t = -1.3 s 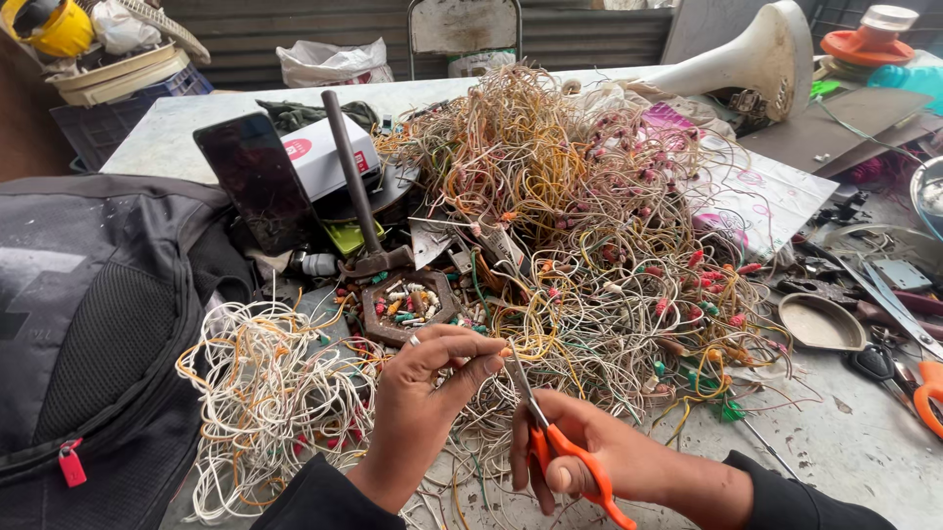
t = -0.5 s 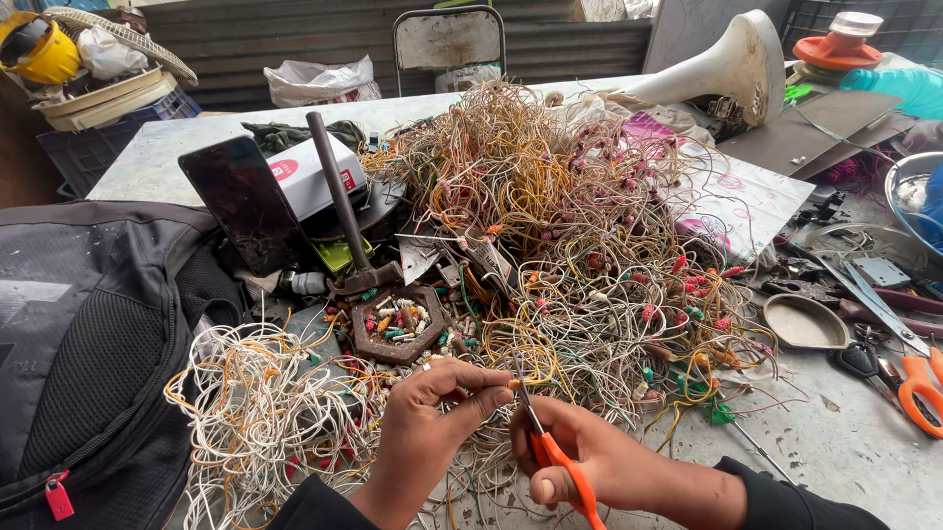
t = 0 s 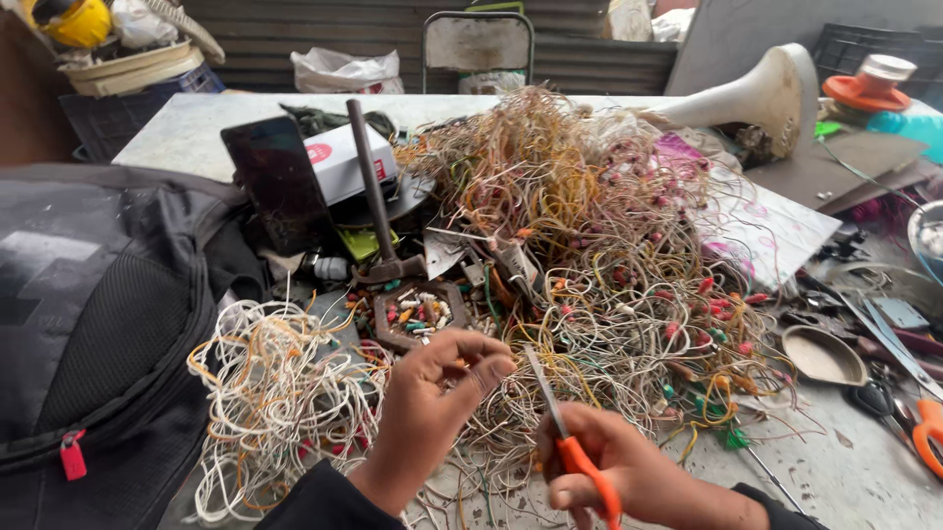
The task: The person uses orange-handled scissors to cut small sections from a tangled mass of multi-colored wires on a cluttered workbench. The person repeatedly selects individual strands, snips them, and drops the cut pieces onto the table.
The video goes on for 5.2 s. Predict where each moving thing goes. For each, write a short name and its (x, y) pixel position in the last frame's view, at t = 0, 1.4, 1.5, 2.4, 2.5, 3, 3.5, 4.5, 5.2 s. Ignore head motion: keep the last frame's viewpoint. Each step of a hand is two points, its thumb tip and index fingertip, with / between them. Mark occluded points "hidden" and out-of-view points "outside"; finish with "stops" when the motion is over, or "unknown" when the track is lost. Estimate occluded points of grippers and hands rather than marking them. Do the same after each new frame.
orange-handled scissors: (569, 445) (631, 345) (640, 336) (592, 372) (586, 378) (584, 376) (574, 386) (583, 377) (598, 381)
left hand: (504, 366)/(504, 359) (535, 420)/(554, 365) (535, 425)/(535, 383) (524, 397)/(529, 364) (527, 404)/(525, 363) (519, 382)/(515, 365) (519, 387)/(523, 368) (519, 381)/(516, 366) (516, 390)/(551, 359)
right hand: (558, 495)/(549, 460) (598, 360)/(594, 313) (609, 353)/(603, 305) (565, 403)/(553, 345) (556, 409)/(546, 349) (550, 407)/(549, 343) (543, 419)/(548, 355) (553, 398)/(547, 339) (566, 393)/(568, 348)

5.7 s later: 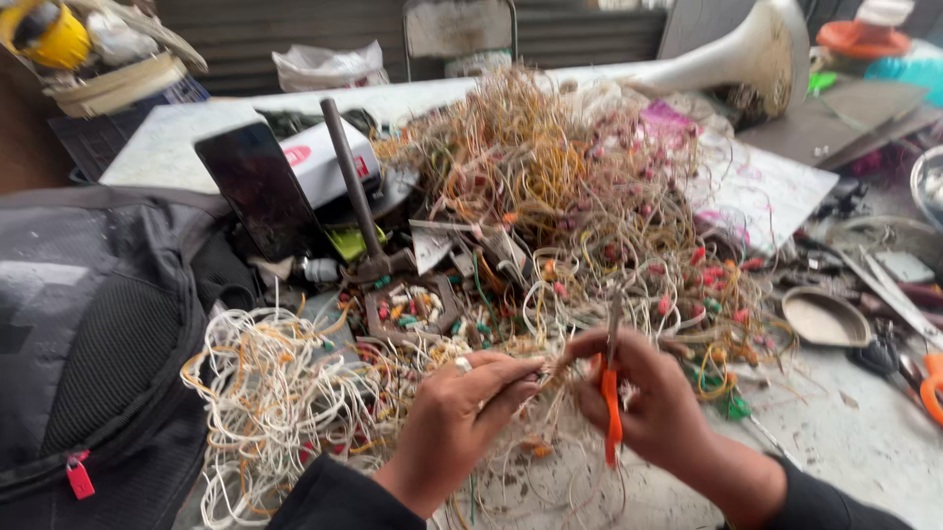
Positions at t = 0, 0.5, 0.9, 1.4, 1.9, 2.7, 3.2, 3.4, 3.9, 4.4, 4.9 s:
orange-handled scissors: (610, 375) (570, 428) (567, 432) (565, 436) (569, 436) (568, 437) (571, 418) (575, 416) (573, 461) (578, 448) (578, 443)
wire strand with pink bulb: (542, 372) (519, 366) (526, 372) (527, 380) (524, 372) (529, 373) (526, 370) (505, 354) (487, 339) (517, 369) (540, 384)
left hand: (531, 396)/(535, 367) (503, 379)/(506, 363) (520, 390)/(522, 380) (521, 395)/(524, 387) (516, 386)/(521, 376) (520, 387)/(522, 377) (517, 379)/(523, 366) (501, 365)/(502, 350) (482, 354)/(484, 337) (512, 380)/(511, 366) (533, 400)/(531, 381)
right hand: (574, 400)/(569, 352) (536, 481)/(558, 402) (540, 497)/(569, 420) (537, 490)/(570, 429) (541, 492)/(558, 447) (539, 491)/(559, 452) (568, 440)/(553, 435) (570, 445)/(546, 430) (580, 514)/(545, 481) (593, 495)/(535, 464) (590, 490)/(523, 439)

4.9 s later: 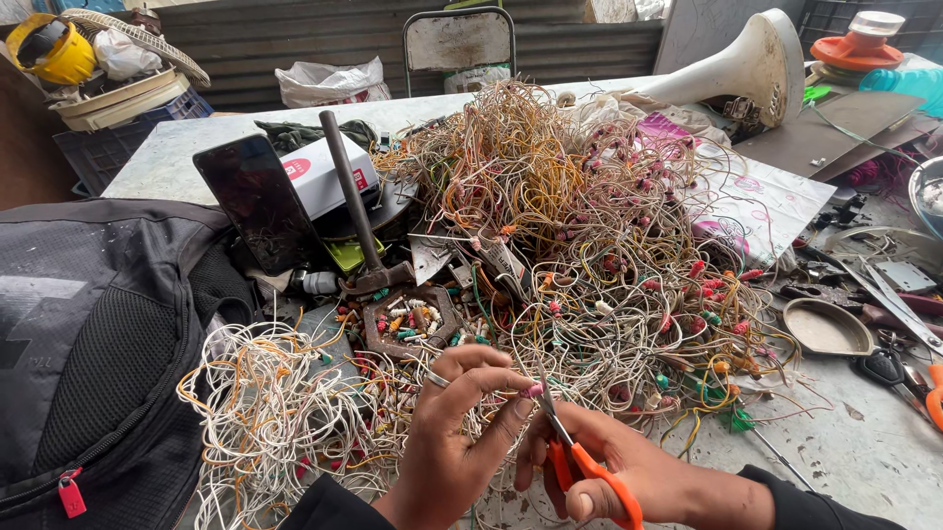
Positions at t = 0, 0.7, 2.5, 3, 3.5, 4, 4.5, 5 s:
orange-handled scissors: (572, 449) (559, 456) (544, 366) (547, 379) (547, 389) (611, 362) (607, 362) (599, 380)
wire strand with white bulb: hidden hidden hidden hidden hidden hidden (560, 401) (535, 401)
left hand: (525, 407)/(523, 387) (518, 407)/(516, 388) (507, 415)/(506, 359) unknown
right hand: (583, 498)/(517, 445) (545, 516)/(538, 465) (530, 397)/(526, 372) (539, 408)/(529, 379) (534, 421)/(528, 385) (590, 385)/(568, 346) (583, 389)/(564, 348) (587, 421)/(552, 372)

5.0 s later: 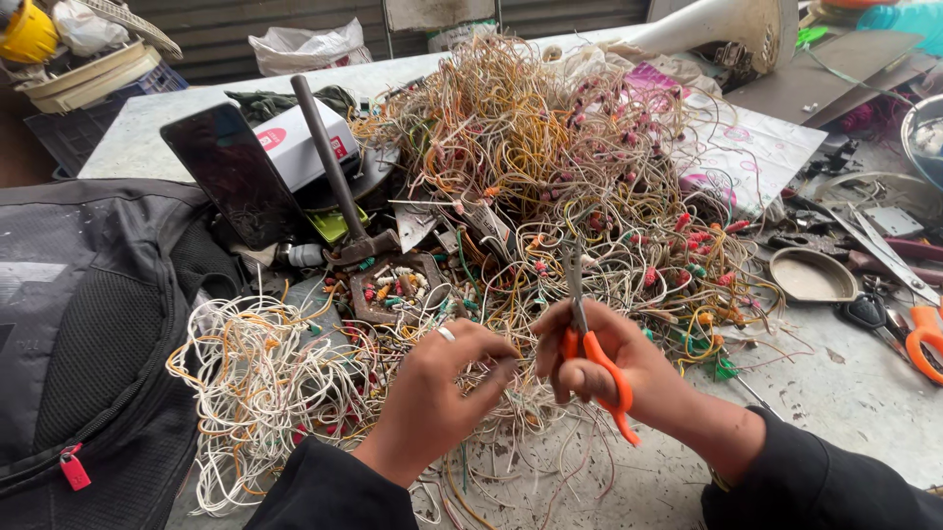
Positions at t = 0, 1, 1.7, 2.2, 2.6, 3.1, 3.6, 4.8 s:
orange-handled scissors: (584, 339) (555, 403) (544, 403) (541, 471) (615, 318) (672, 284) (749, 254) (561, 374)
wire strand with white bulb: (520, 362) (510, 350) (495, 344) hidden hidden hidden hidden hidden
thin white wire strand: hidden hidden hidden hidden hidden hidden (597, 261) (525, 317)
left hand: (509, 371)/(506, 360) (501, 365)/(499, 350) (486, 354)/(482, 345) (464, 335)/(475, 304) (487, 369)/(485, 336) (460, 335)/(472, 314) (558, 288)/(582, 266) (515, 326)/(511, 291)
right hand: (571, 378)/(537, 333) (577, 426)/(524, 425) (540, 449)/(531, 430) (552, 529)/(518, 494) (621, 345)/(574, 321) (682, 290)/(630, 266) (792, 252)/(713, 228) (560, 416)/(519, 379)

